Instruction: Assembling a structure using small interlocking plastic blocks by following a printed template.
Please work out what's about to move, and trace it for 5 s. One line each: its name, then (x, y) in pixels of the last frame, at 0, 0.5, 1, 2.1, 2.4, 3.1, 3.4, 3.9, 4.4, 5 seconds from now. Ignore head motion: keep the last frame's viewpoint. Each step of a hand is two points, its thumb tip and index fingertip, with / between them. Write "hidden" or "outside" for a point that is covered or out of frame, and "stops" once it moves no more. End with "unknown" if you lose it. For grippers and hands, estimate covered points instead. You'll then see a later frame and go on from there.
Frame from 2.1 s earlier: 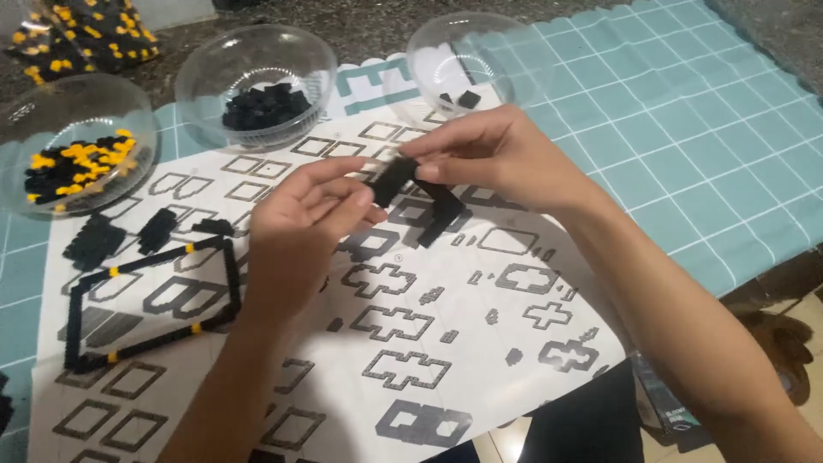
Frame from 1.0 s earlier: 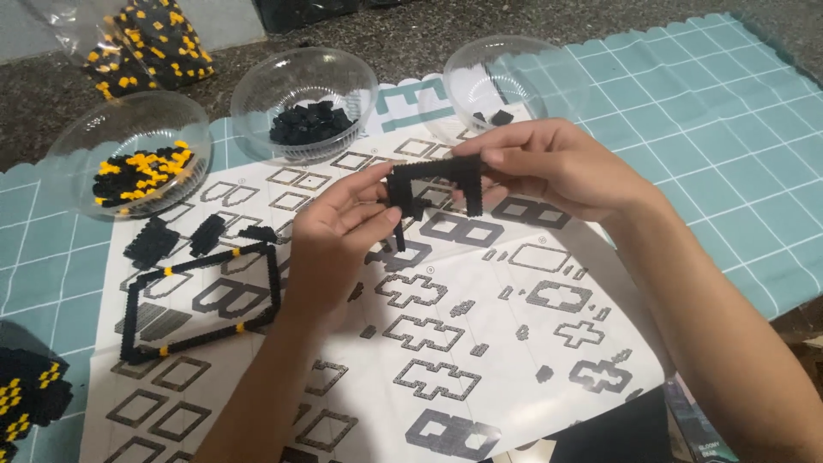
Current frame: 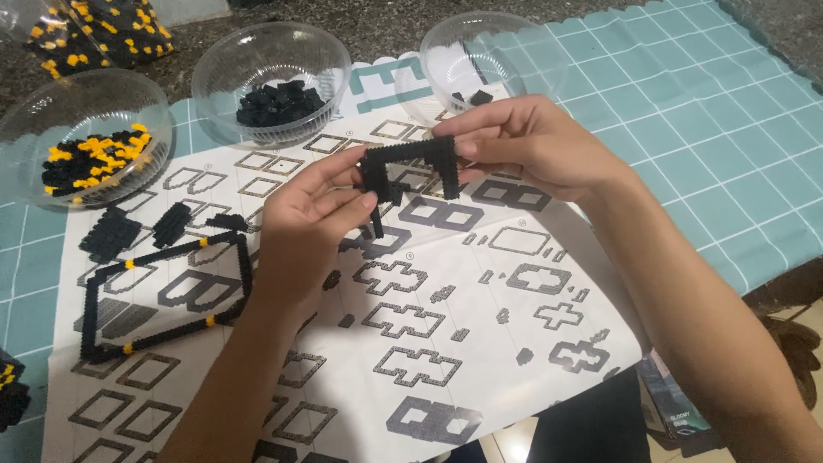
right hand: (461, 149)/(436, 134) (458, 143)/(433, 131) (458, 144)/(432, 125) (450, 155)/(425, 129) stops

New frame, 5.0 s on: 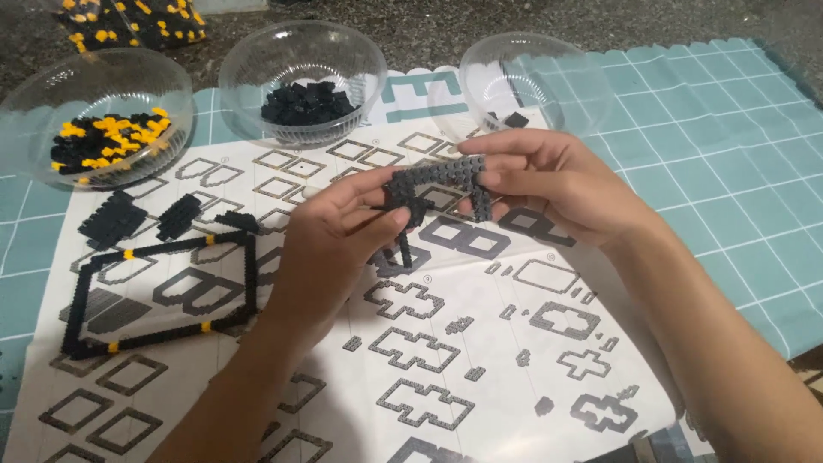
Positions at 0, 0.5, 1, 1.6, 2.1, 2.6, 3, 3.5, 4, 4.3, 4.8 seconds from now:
large U-shaped black block assembly: (435, 180) (436, 182) (435, 183) (433, 184) (436, 183) (438, 182) (437, 180) (437, 178) (452, 151) (450, 147) (452, 137)
small black block assembly: (410, 208) (414, 210) (415, 210) (415, 210) (416, 211) (415, 210) (416, 210) (414, 209) (389, 207) (393, 214) (442, 228)
left hand: (405, 216)/(399, 172) (404, 218)/(399, 174) (403, 219)/(399, 174) (404, 219)/(399, 174) (406, 219)/(400, 174) (404, 218)/(400, 173) (406, 218)/(399, 175) (400, 210)/(394, 172) (374, 219)/(380, 175) (389, 219)/(382, 177) (419, 241)/(406, 188)
right hand: (485, 180)/(457, 152) (486, 181)/(461, 154) (486, 183)/(461, 155) (489, 183)/(462, 155) (489, 174)/(463, 151) (491, 174)/(465, 150) (491, 173)/(465, 149) (489, 171)/(462, 147) (505, 145)/(481, 120) (504, 144)/(482, 119) (507, 137)/(490, 113)

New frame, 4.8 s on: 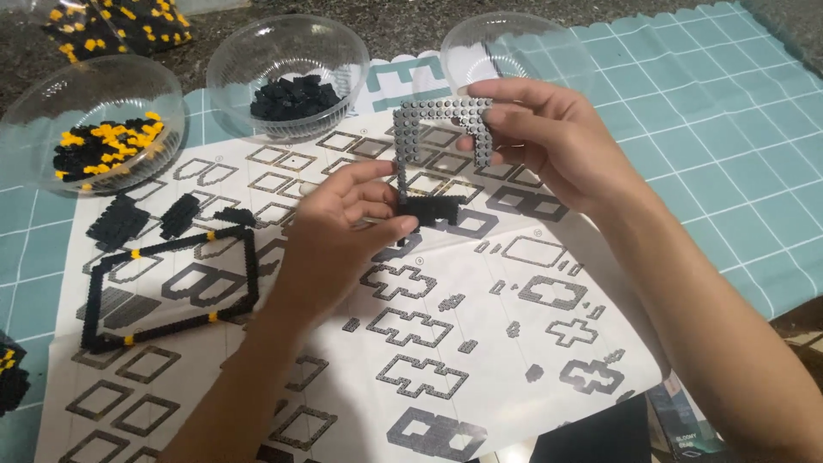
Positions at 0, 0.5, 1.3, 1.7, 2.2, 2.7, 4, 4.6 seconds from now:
large U-shaped black block assembly: (436, 121) (436, 122) (431, 128) (430, 129) (425, 126) (411, 137) (383, 117) (383, 117)
small black block assembly: (431, 210) (432, 209) (436, 211) (435, 215) (429, 211) (421, 220) (425, 180) (418, 178)
left hand: (409, 223)/(395, 173) (411, 223)/(390, 176) (411, 221)/(416, 191) (410, 214)/(411, 193) (407, 209)/(407, 193) (406, 218)/(406, 196) (380, 178)/(377, 169) (378, 180)/(370, 164)
right hand: (488, 117)/(471, 95) (484, 121)/(470, 96) (480, 125)/(465, 100) (479, 128)/(465, 102) (458, 152)/(487, 151) (446, 208)/(417, 136) (436, 158)/(419, 165) (439, 200)/(427, 159)

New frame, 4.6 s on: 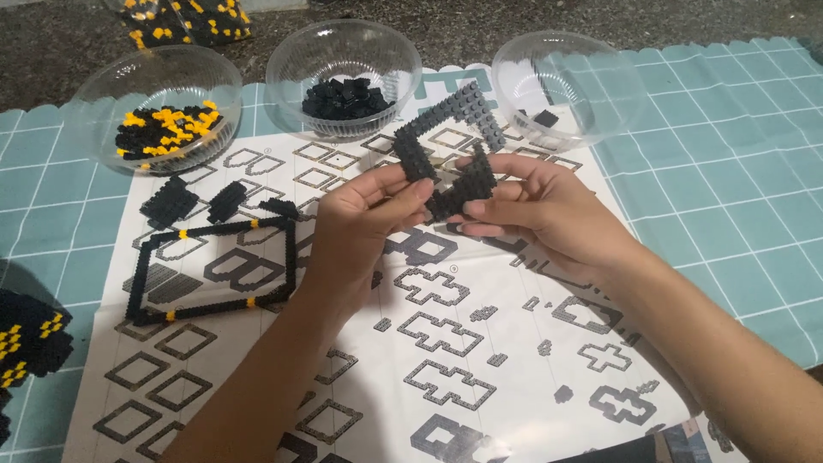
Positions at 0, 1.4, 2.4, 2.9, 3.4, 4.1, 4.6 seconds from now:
small black block assembly: (463, 189) (467, 199) (464, 200) (463, 207) stops
left hand: (428, 188)/(416, 171) (432, 185)/(406, 166) (430, 185)/(419, 179) (419, 176)/(407, 160) (424, 179)/(407, 157) (421, 178)/(399, 154) (423, 177)/(397, 152)
right hand: (482, 212)/(473, 171) (477, 223)/(501, 217) (474, 225)/(513, 216) (470, 232)/(462, 221) (469, 235)/(456, 218) (469, 235)/(457, 221) (466, 241)/(443, 219)

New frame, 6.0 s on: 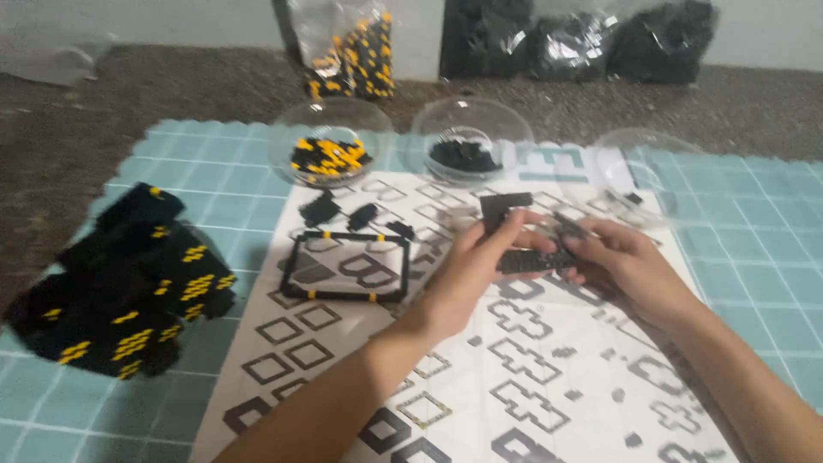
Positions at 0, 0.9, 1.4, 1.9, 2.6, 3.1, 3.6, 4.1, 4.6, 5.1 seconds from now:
large U-shaped black block assembly: (504, 231) (504, 274) (504, 274) (504, 274) (504, 274) (504, 274) (496, 273) (492, 276) (514, 276) (515, 255)
left hand: (518, 212)/(546, 220) (570, 240)/(566, 196) (564, 221)/(562, 190) (443, 244)/(442, 232) (466, 221)/(469, 212) (532, 206)/(533, 203) (502, 254)/(509, 239) (516, 301)/(502, 241) (507, 321)/(519, 237) (507, 284)/(510, 241)
right hand: (570, 242)/(563, 245) (583, 217)/(561, 220) (588, 212)/(564, 215) (583, 215)/(564, 219) (580, 212)/(557, 216) (585, 217)/(563, 219) (572, 228)/(561, 234) stops

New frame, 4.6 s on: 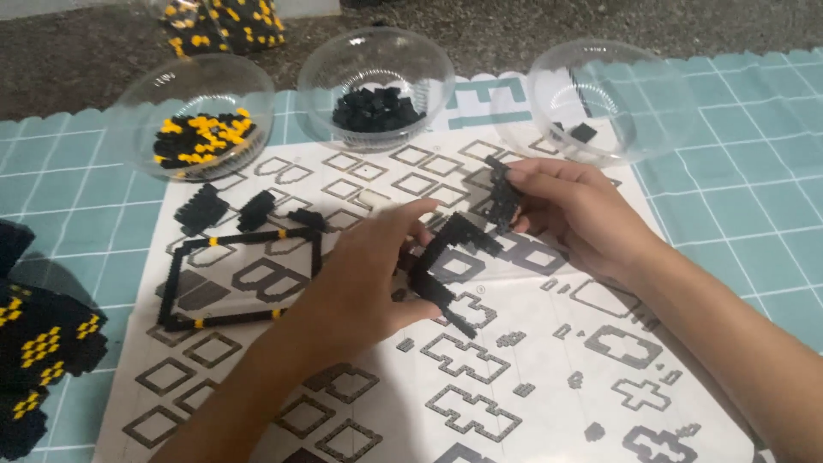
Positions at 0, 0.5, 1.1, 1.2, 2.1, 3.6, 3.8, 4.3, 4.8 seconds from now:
large U-shaped black block assembly: (440, 260) (440, 234) (438, 232) (438, 229) (427, 247) (440, 247) stops
small black block assembly: (502, 194) (499, 196) (506, 194) (508, 189) (505, 192) (486, 217) (478, 220) stops
left hand: (439, 315)/(439, 212) (433, 271)/(433, 216) (435, 263)/(444, 233) (439, 250)/(449, 228) (438, 255)/(449, 214) (446, 277)/(456, 211) (445, 280)/(454, 209) (445, 274)/(453, 211) (447, 272)/(456, 216)
right hand: (512, 179)/(503, 187) (505, 182)/(499, 192) (514, 179)/(506, 192) (517, 173)/(501, 185) (514, 178)/(507, 186) (493, 199)/(479, 228) (490, 225)/(480, 240) (500, 222)/(489, 234) (494, 224)/(485, 241)

